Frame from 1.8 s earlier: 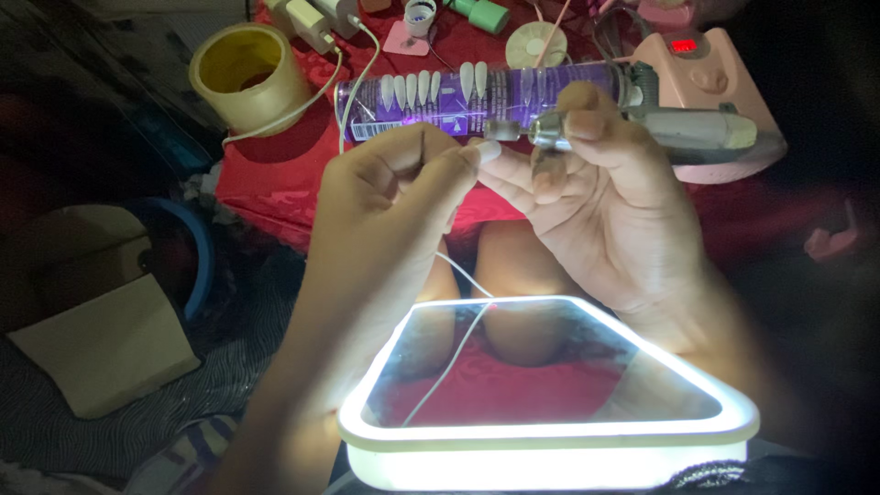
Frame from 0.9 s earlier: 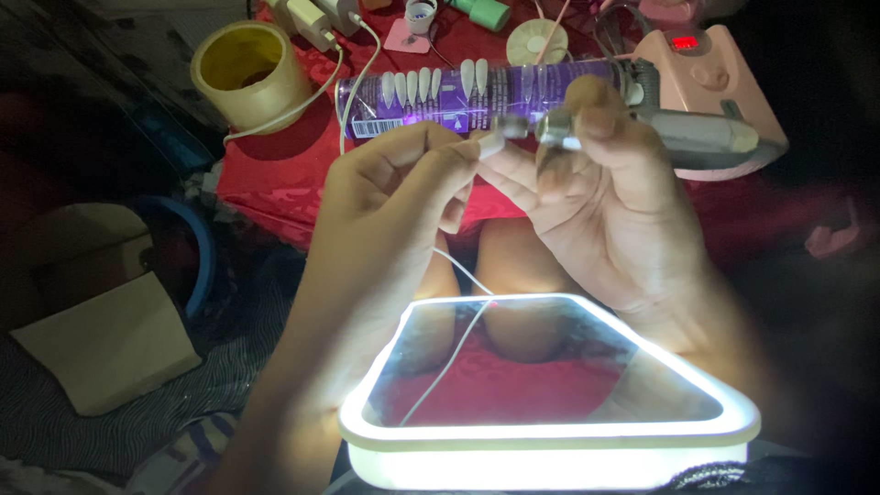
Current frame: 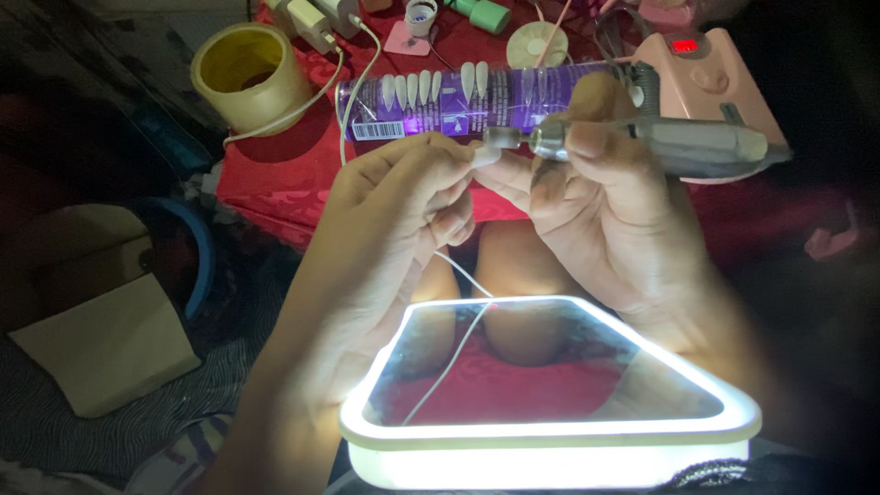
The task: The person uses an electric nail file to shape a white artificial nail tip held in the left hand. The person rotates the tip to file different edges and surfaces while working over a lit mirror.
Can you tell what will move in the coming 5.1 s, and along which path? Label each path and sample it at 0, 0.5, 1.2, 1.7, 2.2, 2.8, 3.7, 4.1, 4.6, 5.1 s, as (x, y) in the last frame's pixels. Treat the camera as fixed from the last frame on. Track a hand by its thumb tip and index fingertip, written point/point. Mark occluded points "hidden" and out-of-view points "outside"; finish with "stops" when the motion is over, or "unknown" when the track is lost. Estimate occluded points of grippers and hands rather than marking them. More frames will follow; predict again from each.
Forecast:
silver electric nail file handpiece: (652, 140) (651, 141) (675, 134) (672, 142) (689, 128) (673, 139) (664, 158) (667, 164) (667, 168) (659, 177)
white artificial nail tip: (485, 155) (481, 154) (494, 126) (502, 150) (502, 149) (495, 150) (486, 140) (487, 135) (484, 129) (478, 130)
left hand: (477, 146)/(457, 194) (465, 152)/(449, 195) (486, 151)/(515, 168) (504, 170)/(511, 176) (484, 167)/(507, 195) (466, 173)/(481, 200) (466, 144)/(482, 179) (467, 149)/(486, 171) (470, 165)/(478, 165) (468, 168)/(480, 151)
right hand: (583, 134)/(583, 167) (577, 134)/(575, 148) (569, 115)/(550, 102) (530, 153)/(549, 92) (614, 103)/(590, 113) (599, 126)/(578, 146) (575, 151)/(565, 147) (567, 156)/(560, 138) (562, 156)/(580, 122) (550, 174)/(573, 130)

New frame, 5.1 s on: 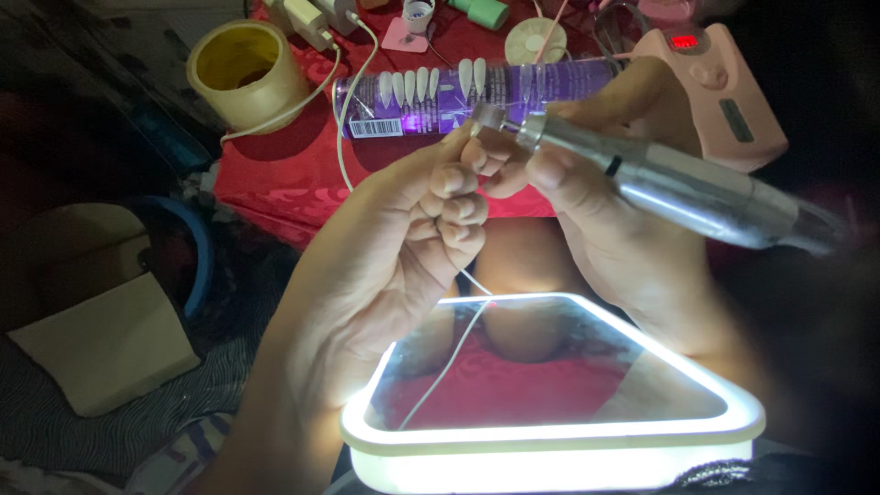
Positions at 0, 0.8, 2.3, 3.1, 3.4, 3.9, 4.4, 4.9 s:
silver electric nail file handpiece: (660, 175) (656, 183) (661, 168) (665, 160) (657, 175) (654, 182) (649, 188) (680, 141)
white artificial nail tip: (477, 128) (466, 129) (472, 140) (482, 135) (468, 138) (465, 134) (462, 132) (486, 148)
left hand: (467, 166)/(478, 149) (465, 162)/(465, 158) (455, 185)/(459, 187) (457, 175)/(456, 182) (453, 183)/(477, 174) (456, 181)/(462, 175) (453, 146)/(461, 150) (452, 147)/(466, 192)
right hand: (550, 172)/(573, 127) (537, 173)/(571, 130) (566, 168)/(560, 148) (556, 151)/(558, 117) (553, 174)/(568, 146) (541, 177)/(565, 139) (533, 186)/(553, 144) (625, 132)/(602, 125)

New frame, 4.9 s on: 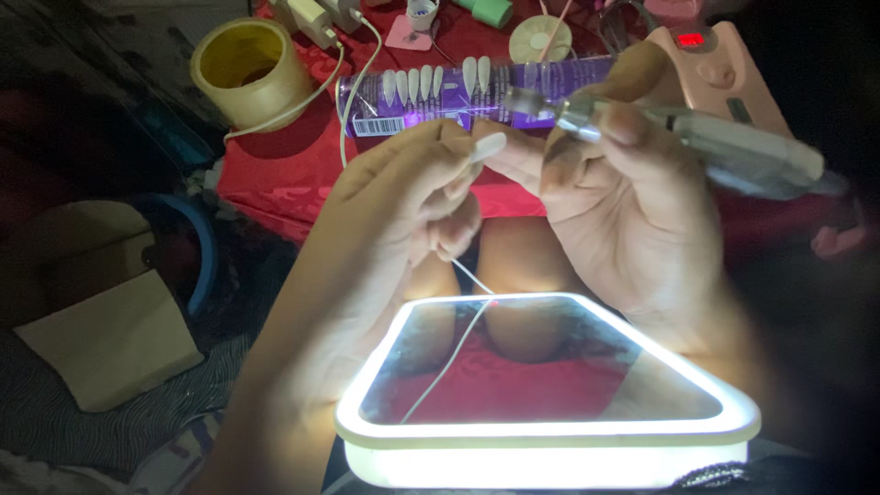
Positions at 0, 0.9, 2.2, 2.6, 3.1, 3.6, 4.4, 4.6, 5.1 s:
silver electric nail file handpiece: (685, 139) (660, 142) (659, 147) (658, 155) (657, 167) (654, 165) (657, 157) (653, 166) (654, 170)
white artificial nail tip: (488, 146) (480, 142) (479, 144) (474, 143) (465, 145) (466, 145) (473, 141) (468, 142) (465, 143)
left hand: (454, 144)/(468, 190) (460, 138)/(469, 181) (458, 154)/(458, 186) (454, 154)/(450, 189) (452, 146)/(445, 192) (450, 144)/(447, 193) (453, 148)/(446, 193) (455, 152)/(451, 191) (450, 144)/(454, 190)
right hand: (629, 130)/(606, 123) (595, 120)/(576, 141) (593, 138)/(592, 131) (578, 154)/(558, 167) (561, 162)/(579, 132) (557, 162)/(564, 149) (562, 151)/(552, 138) (550, 162)/(564, 141) (543, 162)/(564, 141)

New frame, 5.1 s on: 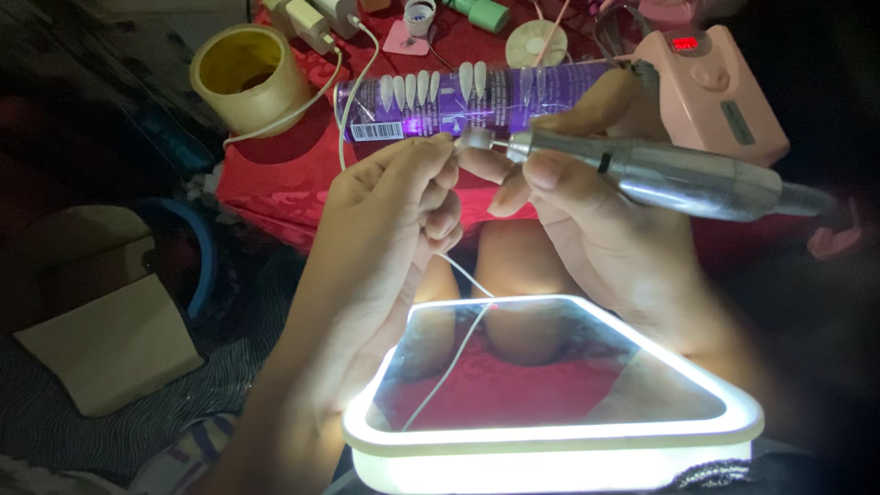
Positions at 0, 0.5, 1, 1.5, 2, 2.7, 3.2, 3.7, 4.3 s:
silver electric nail file handpiece: (646, 169) (668, 140) (669, 156) (656, 169) (670, 146) (655, 139) (672, 137) (647, 144) (643, 143)
white artificial nail tip: (458, 143) (460, 122) (470, 133) (462, 143) (481, 146) (491, 160) (478, 154) (500, 174) (501, 184)
left hand: (443, 145)/(448, 191) (444, 140)/(463, 170) (471, 148)/(476, 163) (473, 154)/(459, 187) (476, 168)/(485, 182) (471, 146)/(488, 160) (444, 138)/(478, 165) (467, 146)/(497, 187) (469, 156)/(499, 192)
right hand: (535, 162)/(557, 141) (603, 111)/(580, 158) (569, 137)/(566, 112) (540, 161)/(569, 132) (567, 113)/(575, 85) (557, 126)/(560, 99) (619, 124)/(596, 138) (591, 146)/(562, 192) (602, 152)/(585, 168)

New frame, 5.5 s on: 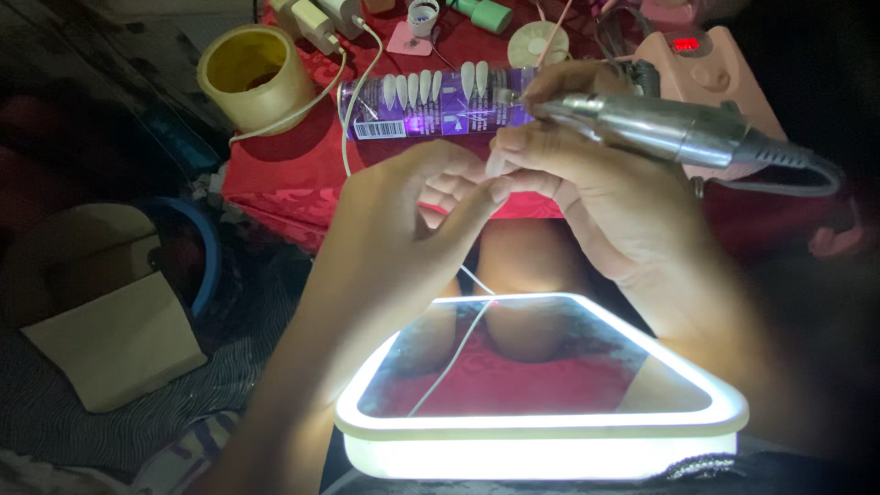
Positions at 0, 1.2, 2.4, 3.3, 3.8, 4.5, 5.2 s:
silver electric nail file handpiece: (643, 124) (688, 124) (629, 138) (621, 125) (619, 129) stops
white artificial nail tip: (495, 164) (470, 159) (479, 185) (502, 182) (505, 182) (504, 181) (494, 185)
left hand: (506, 186)/(491, 171) (439, 146)/(437, 184) (463, 157)/(460, 190) (476, 157)/(471, 203) (478, 162)/(476, 212) (478, 167)/(487, 207) (477, 159)/(471, 206)
right hand: (522, 145)/(538, 97) (632, 83)/(577, 97) (577, 153)/(553, 183) (584, 123)/(547, 156) (582, 118)/(557, 171) (595, 122)/(562, 171) (587, 129)/(557, 175)

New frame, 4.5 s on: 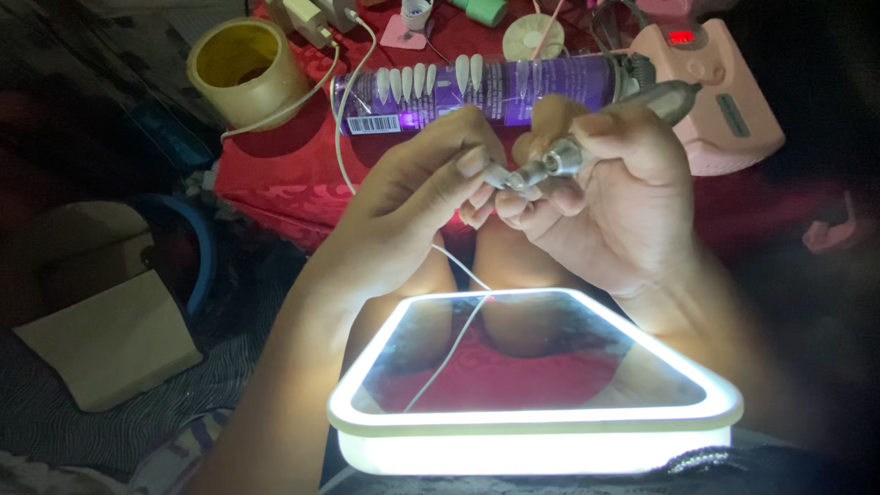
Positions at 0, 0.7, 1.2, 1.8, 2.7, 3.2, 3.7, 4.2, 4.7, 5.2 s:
white artificial nail tip: (500, 177) (490, 181) (490, 195) (475, 197) (483, 199) (489, 200) (491, 195) (490, 187) (493, 174) (501, 171)
left hand: (474, 163)/(483, 204) (473, 156)/(468, 203) (471, 168)/(457, 205) (468, 160)/(441, 204) (476, 169)/(462, 207) (487, 160)/(475, 205) (484, 162)/(468, 203) (476, 163)/(470, 193) (471, 153)/(478, 183) (471, 132)/(471, 169)
right hand: (590, 119)/(558, 167) (583, 125)/(553, 172) (585, 140)/(556, 182) (551, 138)/(541, 167) (542, 147)/(546, 171) (564, 131)/(542, 176) (570, 127)/(545, 174) (573, 122)/(547, 170) (572, 119)/(547, 161) (582, 107)/(549, 155)

